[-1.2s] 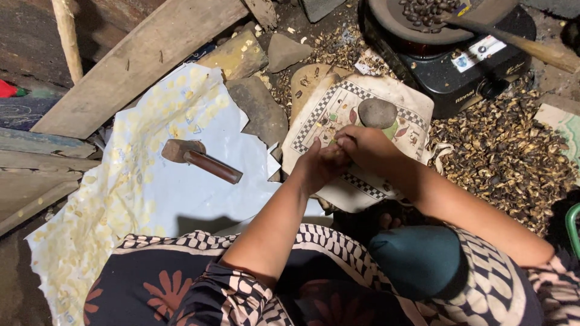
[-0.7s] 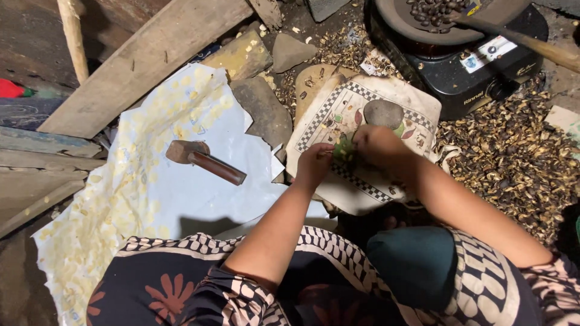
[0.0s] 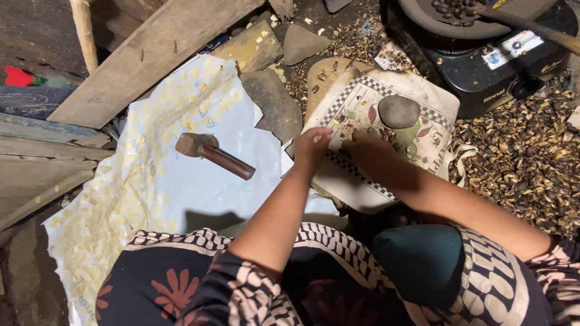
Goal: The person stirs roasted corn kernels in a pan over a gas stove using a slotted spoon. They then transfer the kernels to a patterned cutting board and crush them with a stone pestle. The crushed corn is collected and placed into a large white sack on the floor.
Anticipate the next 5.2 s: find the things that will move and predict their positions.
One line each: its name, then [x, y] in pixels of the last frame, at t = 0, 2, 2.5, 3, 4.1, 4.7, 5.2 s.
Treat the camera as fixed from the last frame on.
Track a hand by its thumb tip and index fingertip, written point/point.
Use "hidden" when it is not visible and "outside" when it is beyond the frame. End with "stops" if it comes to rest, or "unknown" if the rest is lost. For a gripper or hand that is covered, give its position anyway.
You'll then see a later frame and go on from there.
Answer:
metal hammer with brown handle: [207, 151] [207, 151] [235, 141] [239, 48] [203, 132] [197, 138] [161, 126]
handful of pale yellow kernels: [318, 138] [136, 79] hidden hidden hidden hidden hidden
left hand: [330, 135]/[331, 130] [127, 56]/[146, 65] [197, 145]/[197, 142] [213, 136]/[208, 134] [182, 154]/[181, 150] [178, 166]/[176, 162] [178, 149]/[174, 150]
right hand: [355, 154]/[352, 149] [223, 117]/[227, 108] [222, 153]/[242, 144] [234, 113]/[247, 115] [199, 144]/[211, 130] [196, 151]/[206, 138] [157, 137]/[167, 130]

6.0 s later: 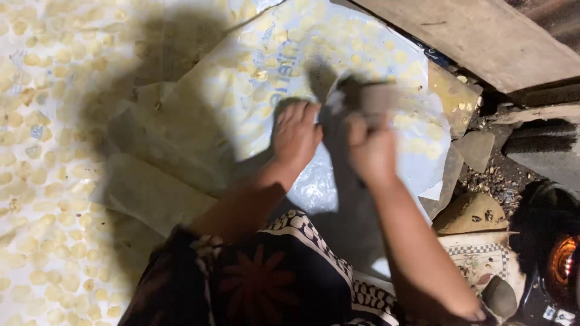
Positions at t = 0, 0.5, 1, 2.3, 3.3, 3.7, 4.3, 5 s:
metal hammer with brown handle: [370, 109] [422, 126] [363, 144] [381, 118] [307, 110] [277, 121] [317, 162] [311, 172]
left hand: [315, 126]/[316, 111] [325, 139]/[324, 142] [301, 146]/[307, 140] [300, 146]/[294, 136] [268, 138]/[256, 123] [259, 168]/[258, 165] [279, 155]/[267, 137] [246, 151]/[252, 133]
right hand: [364, 122]/[373, 121] [392, 133]/[387, 157] [354, 150]/[374, 145] [361, 137]/[364, 149] [290, 138]/[302, 145] [284, 138]/[305, 135] [311, 175]/[322, 168] [309, 182]/[323, 177]

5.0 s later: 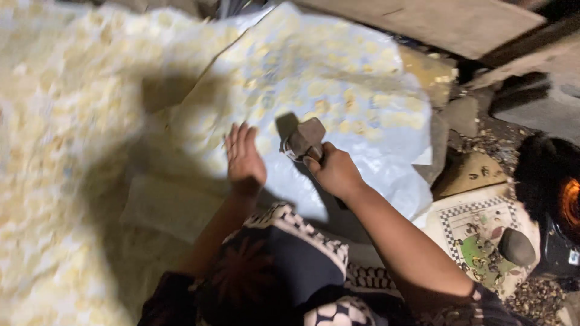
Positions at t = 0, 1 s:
metal hammer with brown handle: [309, 145] [392, 131]
left hand: [251, 145]/[254, 128] outside
right hand: [311, 159]/[323, 154] [391, 156]/[405, 149]

